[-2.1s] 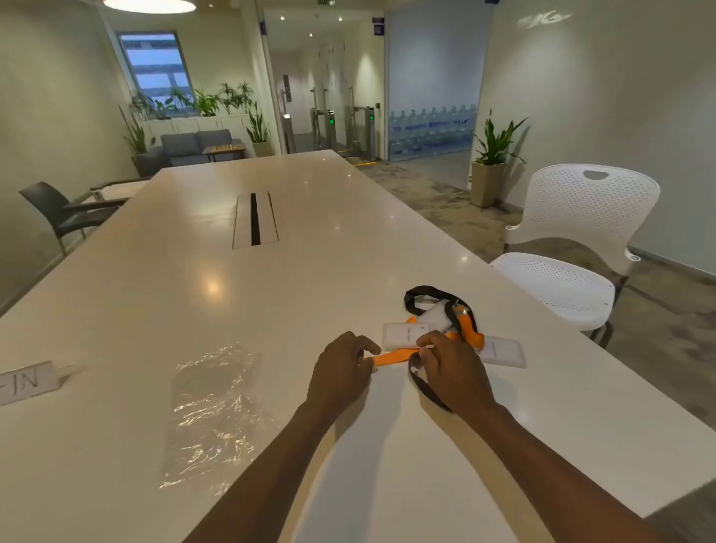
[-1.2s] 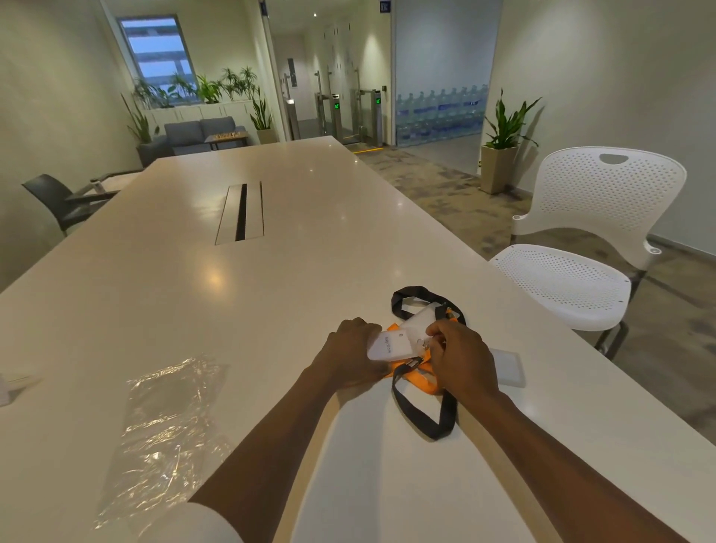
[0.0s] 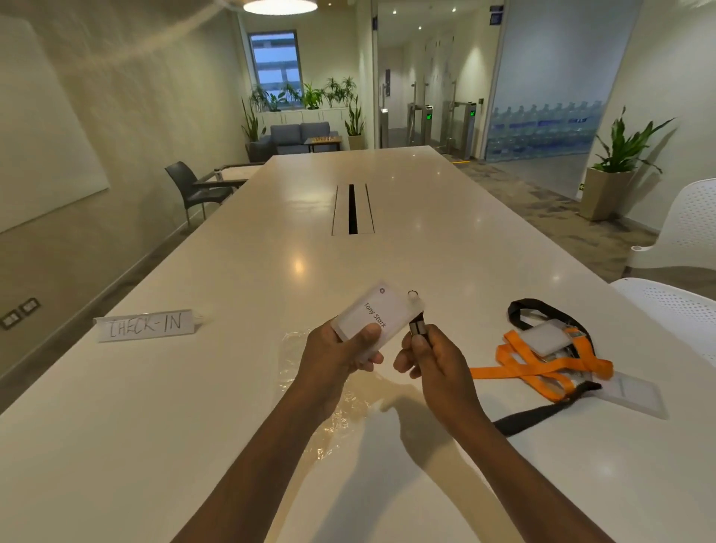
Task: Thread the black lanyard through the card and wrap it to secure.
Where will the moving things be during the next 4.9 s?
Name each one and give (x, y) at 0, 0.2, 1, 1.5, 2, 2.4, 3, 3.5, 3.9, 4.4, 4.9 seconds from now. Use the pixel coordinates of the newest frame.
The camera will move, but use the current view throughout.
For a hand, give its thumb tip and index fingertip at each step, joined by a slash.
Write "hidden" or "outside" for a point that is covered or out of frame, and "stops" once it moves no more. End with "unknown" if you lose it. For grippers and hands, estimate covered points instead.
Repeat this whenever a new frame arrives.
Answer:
white ID card in clear holder: (376, 317) (369, 318) (360, 315) (372, 332) (392, 332) (417, 347) (426, 380) (423, 334) (405, 264) (397, 257) (375, 259)
black lanyard: (520, 420) (506, 425) (370, 352) (475, 427) (391, 331) (390, 295) (417, 299) (438, 323) (415, 268) (381, 310) (389, 291)
left hand: (379, 325)/(375, 320) (356, 308)/(366, 310) (350, 303)/(351, 310) (371, 322)/(381, 324) (382, 325)/(386, 318) (394, 335)/(401, 335) (397, 358)/(413, 361) (390, 321)/(403, 315) (372, 259)/(385, 251) (372, 251)/(377, 245) (351, 248)/(365, 248)
right hand: (414, 337)/(402, 349) (395, 340)/(381, 358) (354, 368)/(358, 389) (403, 354)/(391, 344) (380, 288)/(382, 280) (387, 217)/(376, 218) (425, 218)/(409, 231) (419, 288)/(411, 293) (407, 342)/(399, 357) (378, 334)/(377, 290) (387, 306)/(374, 311)

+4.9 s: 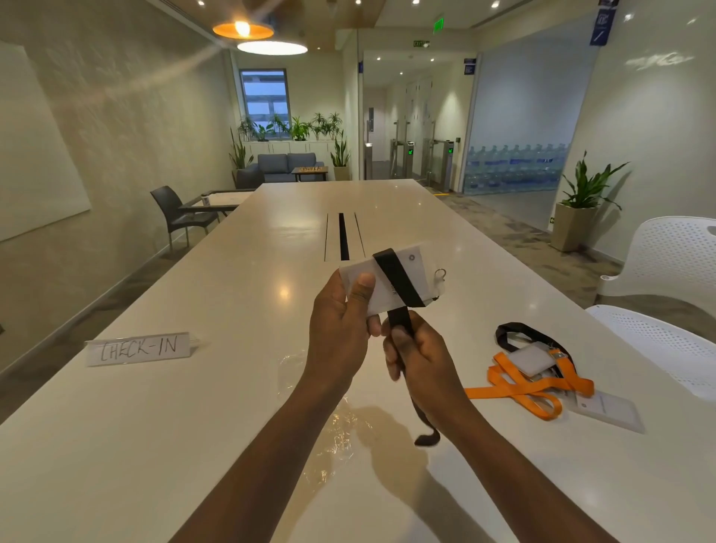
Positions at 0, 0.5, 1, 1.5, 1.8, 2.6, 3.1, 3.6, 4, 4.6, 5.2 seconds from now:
white ID card in clear holder: (386, 282) (359, 323) (365, 344) (370, 360) (383, 368) (416, 368) (394, 342) (364, 329) (359, 327) (348, 347) (381, 350)
black lanyard: (399, 311) (372, 359) (375, 371) (380, 362) (383, 359) (418, 363) (399, 342) (370, 331) (367, 329) (353, 351) (385, 354)
left hand: (365, 272)/(376, 272) (336, 315)/(346, 319) (340, 335)/(346, 349) (351, 348)/(354, 359) (363, 359)/(370, 364) (380, 356)/(385, 334) (357, 332)/(371, 331) (341, 325)/(347, 320) (334, 322)/(343, 319) (325, 345)/(331, 336) (355, 375)/(378, 345)
right hand: (393, 326)/(381, 331) (369, 377)/(362, 405) (379, 373)/(371, 408) (388, 320)/(391, 352) (390, 271)/(394, 299) (383, 297)/(393, 322) (382, 376)/(377, 381) (345, 407)/(346, 391) (375, 371)/(372, 366) (369, 373)/(365, 398) (397, 352)/(370, 357)

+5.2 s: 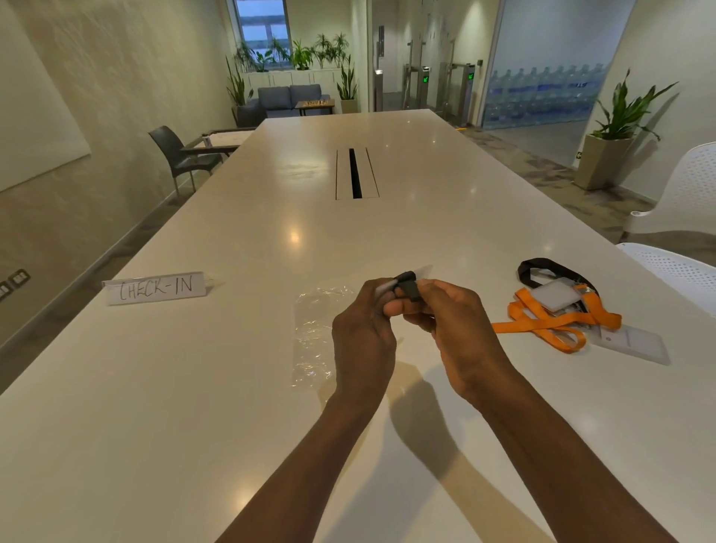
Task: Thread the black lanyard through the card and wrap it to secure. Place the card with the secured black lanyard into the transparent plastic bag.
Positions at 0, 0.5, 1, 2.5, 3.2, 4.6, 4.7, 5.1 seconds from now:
white ID card in clear holder: (403, 282) (445, 310) (485, 382) (455, 374) stops
black lanyard: (407, 286) (457, 313) (491, 380) (460, 372) stops
transparent plastic bag: (315, 364) (315, 364) (315, 364) (315, 364) (338, 377) (356, 365) (358, 369) (359, 374)
left hand: (375, 308)/(400, 277) (432, 321)/(444, 302) (491, 414)/(491, 380) (451, 390)/(442, 354) (331, 379)/(316, 350) (321, 365)/(323, 331) (345, 357)/(347, 343) (358, 339)/(360, 354)
right hand: (420, 283)/(392, 289) (457, 330)/(447, 317) (495, 371)/(500, 373) (491, 337)/(493, 350) (349, 361)/(360, 347) (367, 343)/(365, 348) (365, 342)/(367, 350) (358, 347)/(364, 359)

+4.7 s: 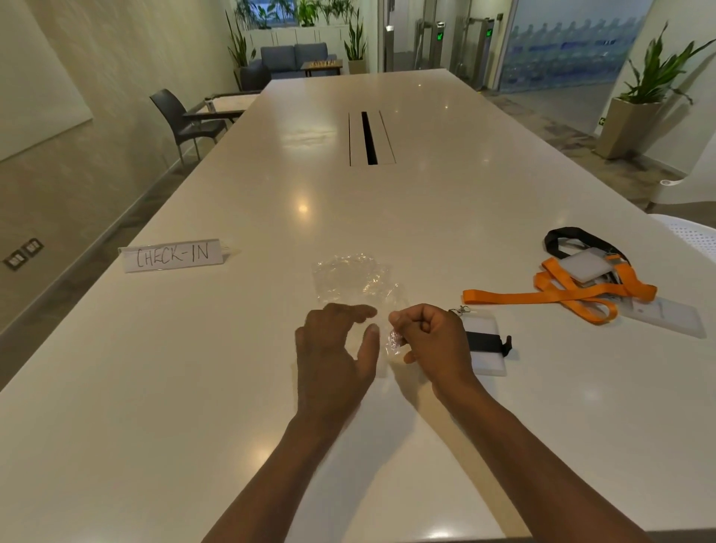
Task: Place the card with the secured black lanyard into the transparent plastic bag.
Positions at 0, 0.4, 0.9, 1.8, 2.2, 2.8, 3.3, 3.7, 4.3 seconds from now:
transparent plastic bag: (380, 338) (385, 342) (381, 340) (384, 344) (384, 347) (383, 352) (411, 355) (445, 368) (458, 368)
left hand: (374, 325)/(376, 311) (389, 307)/(389, 322) (375, 311)/(376, 327) (415, 383)/(383, 290) (409, 367)/(385, 306) (392, 364)/(370, 308) (420, 363)/(400, 317) (459, 377)/(440, 331) (473, 381)/(461, 329)
right hand: (392, 310)/(394, 319) (387, 315)/(392, 327) (388, 318)/(395, 331) (386, 325)/(393, 324) (377, 339)/(391, 312) (388, 334)/(388, 339) (492, 320)/(485, 311) (512, 354)/(511, 318) (493, 361)/(474, 301)

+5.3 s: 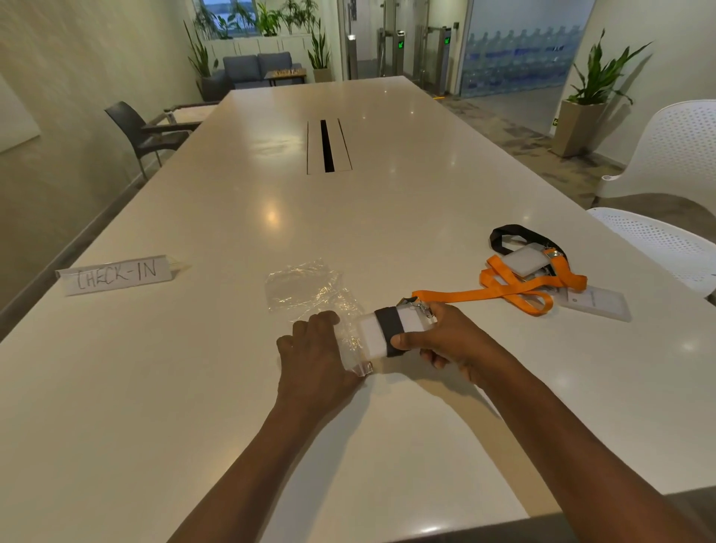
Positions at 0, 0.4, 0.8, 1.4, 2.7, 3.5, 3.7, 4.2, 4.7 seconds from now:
white ID card in clear holder: (392, 331) (373, 342) (371, 342) (367, 347) (365, 356) (359, 365) (355, 364) (327, 334) (348, 350)
black lanyard: (389, 330) (370, 341) (366, 340) (357, 347) (353, 357) (341, 345) (337, 341) (327, 331) (349, 358)
transparent plastic bag: (354, 349) (353, 358) (355, 357) (353, 360) (361, 362) (361, 368) (356, 367) (326, 342) (349, 353)
left hand: (369, 366)/(335, 320) (369, 373)/(339, 323) (370, 356)/(339, 319) (376, 376)/(343, 318) (379, 382)/(354, 331) (375, 382)/(359, 336) (371, 380)/(361, 336) (352, 355)/(354, 293) (340, 328)/(344, 322)
right hand: (394, 342)/(401, 314) (375, 350)/(389, 328) (366, 349)/(387, 326) (358, 353)/(380, 330) (383, 317)/(367, 344) (362, 343)/(354, 353) (360, 340)/(354, 349) (365, 340)/(354, 330) (363, 321)/(370, 312)

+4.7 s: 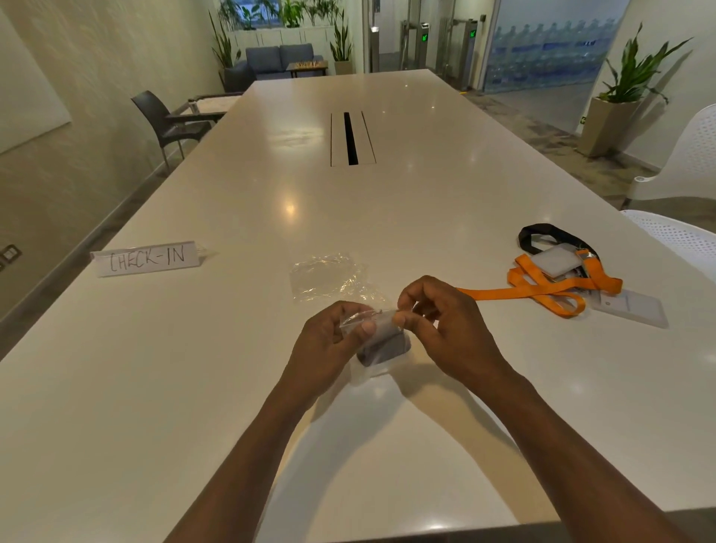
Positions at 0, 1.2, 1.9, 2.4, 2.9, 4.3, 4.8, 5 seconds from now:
white ID card in clear holder: (383, 341) (371, 348) (358, 352) (374, 358) (373, 357) (238, 402) stops
black lanyard: (384, 349) (371, 353) (358, 357) (374, 361) (373, 359) (238, 402) stops
transparent plastic bag: (379, 345) (371, 351) (359, 354) (374, 358) (373, 356) (240, 400) stops
left hand: (372, 320)/(374, 314) (363, 297)/(372, 298) (337, 297)/(357, 297) (348, 309)/(354, 316) (348, 312)/(351, 319) (224, 364)/(211, 337) (197, 353)/(194, 338) (212, 333)/(217, 321)
right hand: (394, 314)/(402, 305) (384, 328)/(380, 306) (385, 324)/(387, 312) (404, 309)/(402, 307) (407, 317)/(404, 323) (252, 383)/(269, 357) (275, 368)/(285, 348) (292, 365)/(299, 344)

